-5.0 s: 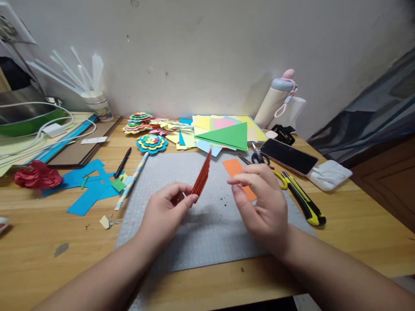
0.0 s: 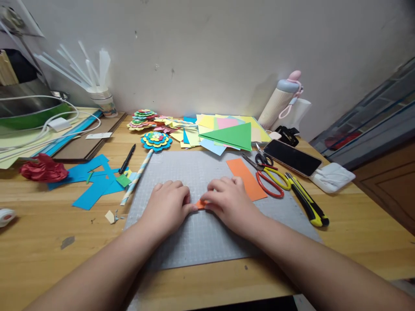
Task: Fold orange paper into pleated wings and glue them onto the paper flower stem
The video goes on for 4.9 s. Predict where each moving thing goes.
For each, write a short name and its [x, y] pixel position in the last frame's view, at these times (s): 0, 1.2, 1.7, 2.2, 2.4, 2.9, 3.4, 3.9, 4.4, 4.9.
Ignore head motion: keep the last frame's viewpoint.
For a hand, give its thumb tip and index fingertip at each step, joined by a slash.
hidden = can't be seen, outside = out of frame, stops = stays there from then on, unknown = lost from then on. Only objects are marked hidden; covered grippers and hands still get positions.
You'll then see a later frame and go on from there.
pleated orange paper: [200, 205] [205, 203] [195, 186] [198, 194] [203, 203] stops
left hand: [197, 206]/[187, 205] [201, 207]/[200, 209] [205, 192]/[205, 191] [211, 214]/[216, 215] [201, 207]/[200, 207] [199, 209]/[198, 211] [198, 207]/[196, 211] [192, 205]/[195, 210] [200, 205]/[198, 211] [202, 205]/[200, 210]
right hand: [204, 206]/[206, 205] [220, 205]/[220, 209] [210, 212]/[210, 194] [216, 200]/[210, 198] [216, 208]/[212, 208] [209, 212]/[209, 211] [209, 207]/[207, 210] [208, 206]/[207, 210] [209, 207]/[211, 208] [206, 209]/[210, 208]

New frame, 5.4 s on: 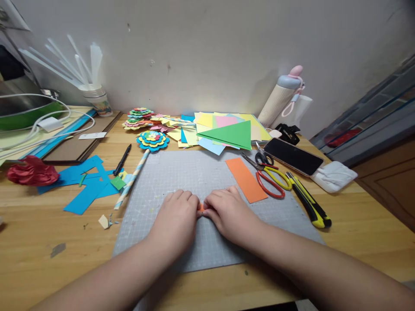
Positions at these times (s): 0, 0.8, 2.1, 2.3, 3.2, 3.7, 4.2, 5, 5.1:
left hand: [201, 208]/[196, 213] [196, 213]/[191, 215] [198, 211]/[191, 215] [198, 211]/[190, 216] [194, 216]/[197, 219] [190, 218]/[195, 217] [197, 214]/[196, 219] [200, 209]/[197, 212] [201, 210]/[197, 212]
right hand: [205, 209]/[208, 212] [206, 213]/[212, 212] [206, 209]/[210, 210] [206, 208]/[210, 210] [206, 209]/[207, 208] [216, 216]/[217, 222] [228, 203]/[232, 209] [210, 206]/[209, 210] [210, 205]/[210, 210]

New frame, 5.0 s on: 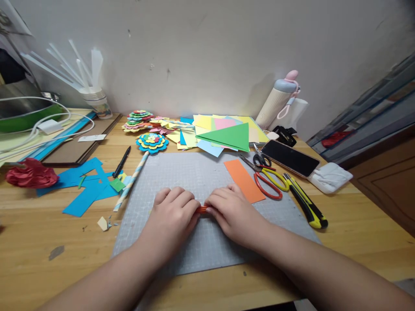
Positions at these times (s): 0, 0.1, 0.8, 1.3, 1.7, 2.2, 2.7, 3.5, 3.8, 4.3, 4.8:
pleated orange paper: [202, 210] [202, 210] [203, 194] [200, 195] [202, 199] [202, 204] [200, 208] stops
left hand: [199, 210]/[196, 213] [200, 212]/[196, 213] [194, 197]/[195, 199] [204, 203]/[201, 200] [181, 195]/[177, 186] [197, 209]/[201, 204] [197, 215]/[194, 214] [196, 212]/[194, 216] [196, 212]/[192, 217] [196, 213]/[192, 220] [187, 214]/[191, 216]
right hand: [208, 207]/[208, 211] [209, 207]/[208, 211] [230, 195]/[231, 185] [206, 203]/[205, 204] [206, 202]/[205, 206] [204, 206]/[208, 211] [207, 212]/[205, 208] [204, 210]/[205, 211] [205, 210]/[205, 211] [205, 213]/[206, 215] [205, 209]/[205, 212]

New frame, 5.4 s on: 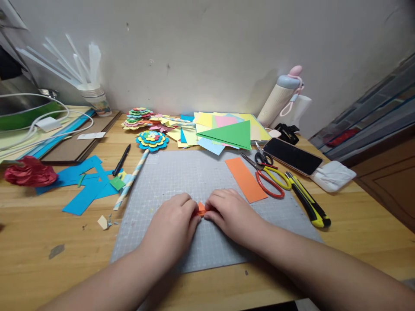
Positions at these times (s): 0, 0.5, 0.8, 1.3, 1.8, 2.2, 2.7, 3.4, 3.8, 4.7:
pleated orange paper: [201, 209] [201, 210] [200, 212] [199, 212] [201, 211] [199, 215] [200, 214] [202, 212] [203, 211] [207, 194]
left hand: [199, 213]/[195, 219] [191, 213]/[196, 218] [194, 214]/[194, 219] [196, 214]/[189, 219] [197, 211]/[195, 217] [198, 225]/[197, 223] [199, 217]/[197, 222] [197, 225]/[198, 225] [197, 221]/[198, 221] [203, 206]/[205, 199]
right hand: [205, 213]/[209, 212] [206, 212]/[208, 213] [204, 215]/[208, 214] [205, 212]/[210, 212] [204, 208]/[206, 206] [204, 226]/[208, 230] [206, 224]/[205, 222] [212, 208]/[210, 207] [205, 213]/[206, 212] [244, 180]/[247, 165]

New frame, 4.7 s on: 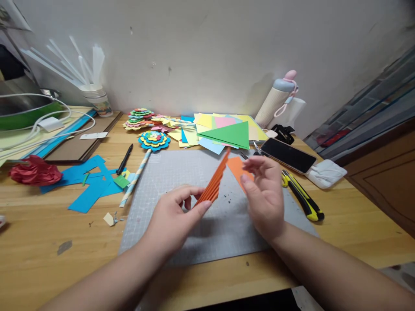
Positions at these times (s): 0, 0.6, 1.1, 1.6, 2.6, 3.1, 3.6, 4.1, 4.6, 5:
pleated orange paper: [210, 190] [196, 194] [207, 206] stops
left hand: [207, 200]/[208, 194] [212, 211]/[209, 209] [211, 214]/[208, 216] [200, 210]/[198, 212] [199, 208]/[195, 214] [200, 205]/[197, 213] [201, 205]/[197, 210] [198, 207]/[197, 215] [197, 215]/[200, 215] [199, 216]/[200, 217]
right hand: [245, 176]/[247, 162] [208, 205]/[202, 193] [209, 214]/[205, 204] [208, 213]/[210, 210] [207, 209]/[209, 208] [206, 205]/[208, 207] [206, 204]/[208, 210] [207, 204]/[211, 210] [210, 201]/[210, 208] [207, 215]/[211, 218]

